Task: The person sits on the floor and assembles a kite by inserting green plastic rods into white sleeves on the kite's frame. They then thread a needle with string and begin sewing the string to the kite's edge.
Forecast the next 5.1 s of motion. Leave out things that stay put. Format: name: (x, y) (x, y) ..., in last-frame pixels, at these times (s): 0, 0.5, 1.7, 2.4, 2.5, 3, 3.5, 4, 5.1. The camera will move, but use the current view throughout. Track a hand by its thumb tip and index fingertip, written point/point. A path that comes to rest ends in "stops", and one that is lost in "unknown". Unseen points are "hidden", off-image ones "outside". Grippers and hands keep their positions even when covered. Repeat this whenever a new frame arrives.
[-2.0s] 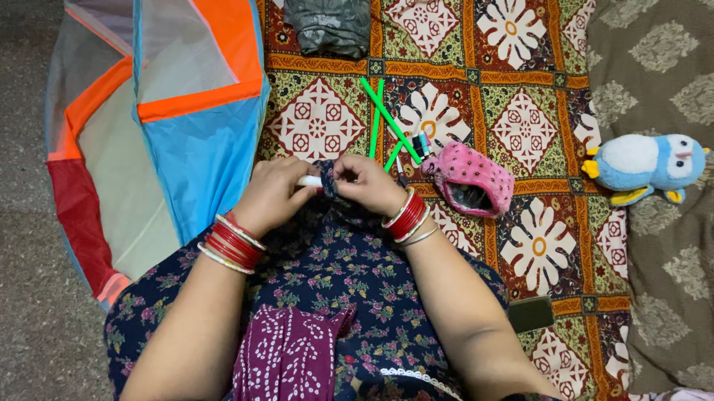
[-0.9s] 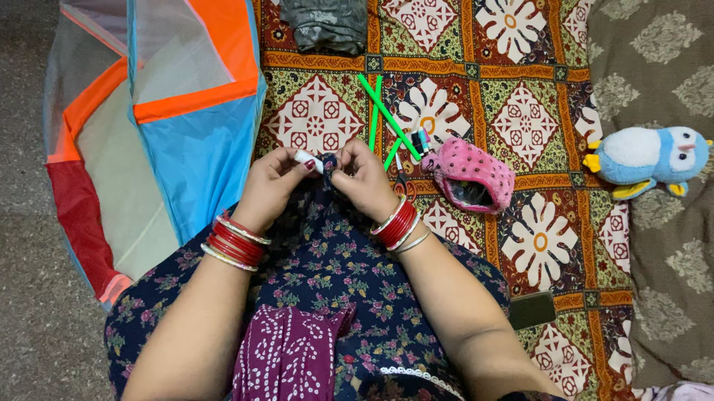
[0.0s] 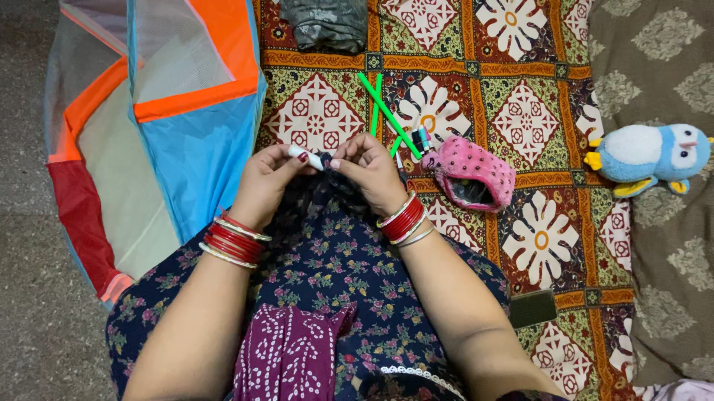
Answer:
white thread spool: (307, 157) (310, 164) (307, 160) (307, 158) (308, 160) (307, 161) (286, 144) (306, 156) (268, 160)
green plastic rod: (389, 116) (389, 116) (389, 116) (389, 116) (389, 116) (389, 116) (389, 116) (389, 116) (346, 136)
left hand: (301, 158)/(305, 156) (306, 166)/(309, 162) (296, 156)/(302, 153) (304, 161)/(304, 154) (305, 163)/(304, 155) (301, 161)/(306, 157) (279, 148)/(284, 129) (298, 156)/(305, 129) (255, 138)/(285, 149)
right hand: (337, 165)/(351, 156) (327, 185)/(332, 167) (327, 171)/(328, 170) (327, 171)/(334, 166) (326, 172)/(334, 167) (325, 178)/(333, 169) (329, 185)/(332, 178) (356, 155)/(354, 152) (345, 143)/(340, 128)

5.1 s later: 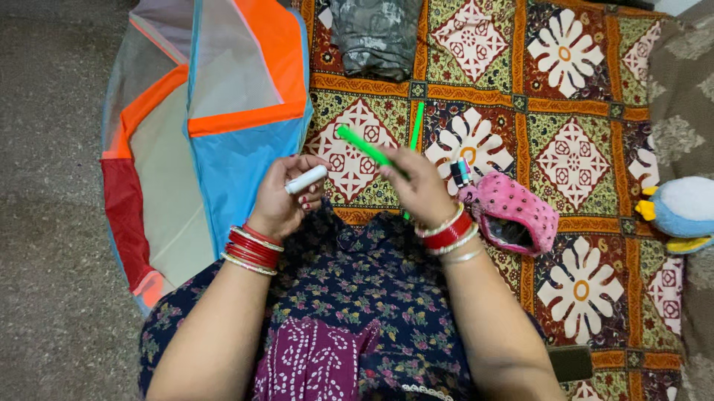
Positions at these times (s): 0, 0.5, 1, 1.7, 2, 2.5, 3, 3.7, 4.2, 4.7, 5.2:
white thread spool: (306, 179) (309, 186) (312, 188) (310, 188) (310, 188) (310, 189) (310, 188) (322, 179) (329, 171) (333, 175) (316, 160)
green plastic rod: (385, 160) (389, 198) (394, 198) (393, 200) (393, 201) (394, 201) (394, 202) (417, 167) (427, 148) stops
left hand: (295, 157)/(324, 170) (270, 146)/(327, 180) (276, 151)/(328, 184) (267, 152)/(326, 187) (268, 152)/(326, 186) (269, 153)/(325, 186) (270, 153)/(325, 187) (319, 168)/(329, 153) (324, 172)/(310, 148) (328, 172)/(313, 152) (307, 157)/(296, 141)
right hand: (384, 168)/(380, 152) (366, 202)/(363, 186) (367, 202)/(363, 188) (364, 202)/(360, 190) (364, 203)/(360, 191) (363, 203)/(360, 191) (364, 204)/(359, 191) (405, 164)/(406, 149) (345, 188)/(349, 185) (349, 190)/(354, 193) (362, 182)/(366, 184)

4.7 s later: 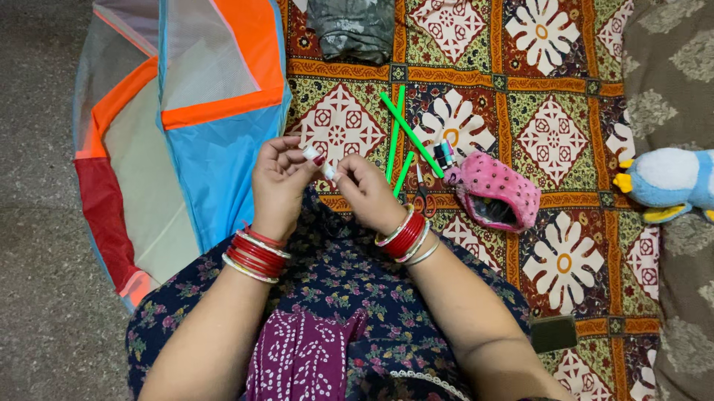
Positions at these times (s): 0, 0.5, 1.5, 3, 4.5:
white thread spool: (319, 163) (302, 149) (324, 153) (406, 202) (406, 202)
left hand: (315, 159)/(299, 140) (293, 145)/(281, 129) (316, 165)/(316, 152) (352, 181)/(345, 178) (386, 170)/(393, 155)
right hand: (336, 176)/(341, 179) (349, 168)/(353, 170) (366, 150)/(360, 145) (357, 184)/(358, 185) (425, 163)/(423, 162)

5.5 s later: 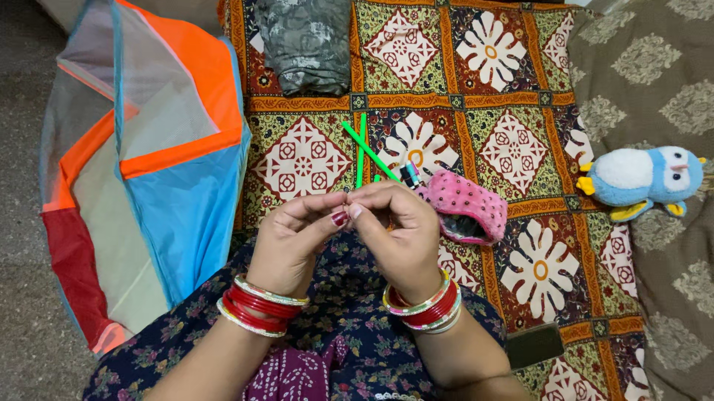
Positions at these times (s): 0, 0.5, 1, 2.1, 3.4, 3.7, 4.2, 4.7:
left hand: (337, 217)/(342, 197) (342, 224)/(344, 200) (341, 222)/(336, 198) (342, 222)/(317, 189) (329, 215)/(306, 183) (324, 206)/(297, 195) (335, 219)/(305, 197) (338, 222)/(308, 202)
right hand: (357, 209)/(360, 207) (362, 215)/(365, 211) (358, 218)/(361, 214) (355, 219)/(359, 212) (352, 217)/(351, 219) (348, 213)/(346, 209) (357, 210)/(359, 208) (352, 213)/(358, 208)

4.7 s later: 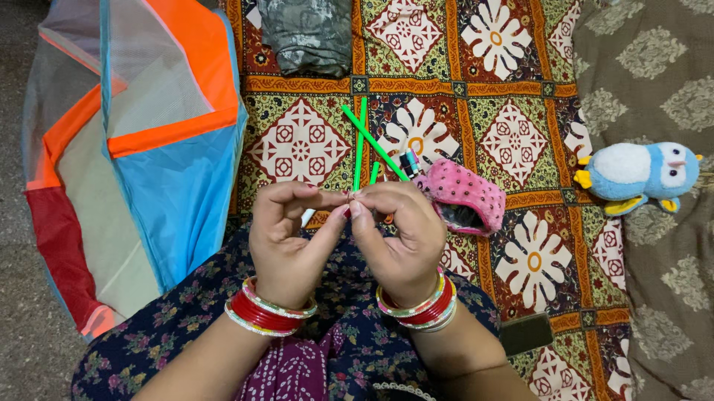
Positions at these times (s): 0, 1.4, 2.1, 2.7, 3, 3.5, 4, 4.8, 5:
left hand: (342, 214)/(311, 191) (339, 209)/(317, 191) (335, 216)/(321, 166) (314, 183)/(292, 170) (318, 184)/(304, 171) (313, 189)/(301, 180) (296, 187)/(285, 180) (270, 175)/(262, 167) (269, 174)/(261, 167)
right hand: (358, 205)/(364, 200) (352, 201)/(356, 192) (353, 212)/(350, 214) (339, 177)/(333, 190) (334, 170)/(323, 188) (357, 153)/(346, 157) (345, 173)/(342, 175) (293, 205)/(295, 194) (298, 198)/(294, 185)

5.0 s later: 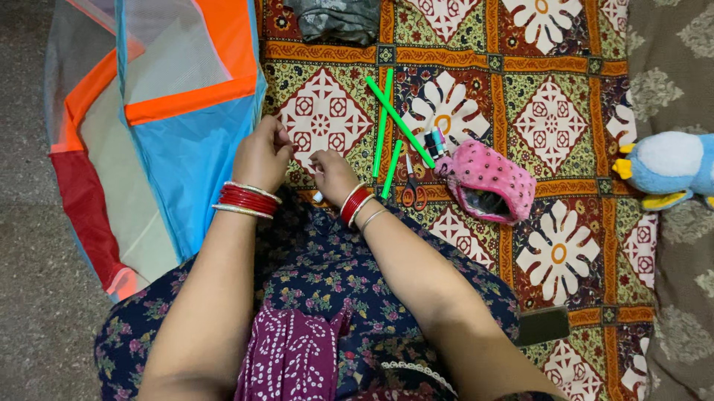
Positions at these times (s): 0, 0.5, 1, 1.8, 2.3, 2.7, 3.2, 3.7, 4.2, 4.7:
white thread spool: (318, 196) (318, 196) (318, 196) (318, 196) (370, 146) (380, 111) (371, 103) stops
left hand: (288, 146)/(280, 138) (277, 137)/(272, 131) (272, 135)/(271, 134) (306, 183)/(310, 176) (278, 170)/(282, 164) (273, 169)/(276, 159) (276, 152)/(278, 150) (271, 161)/(269, 136) (333, 181)/(339, 177) (275, 157)/(279, 159)
right hand: (316, 172)/(312, 158) (310, 170)/(315, 171) (409, 143)/(406, 145) (526, 114)/(515, 116) (614, 115)/(600, 116) (663, 144)/(647, 139) (498, 131)/(503, 127) (444, 155)/(446, 152) (340, 178)/(343, 172) (390, 170)/(401, 164)

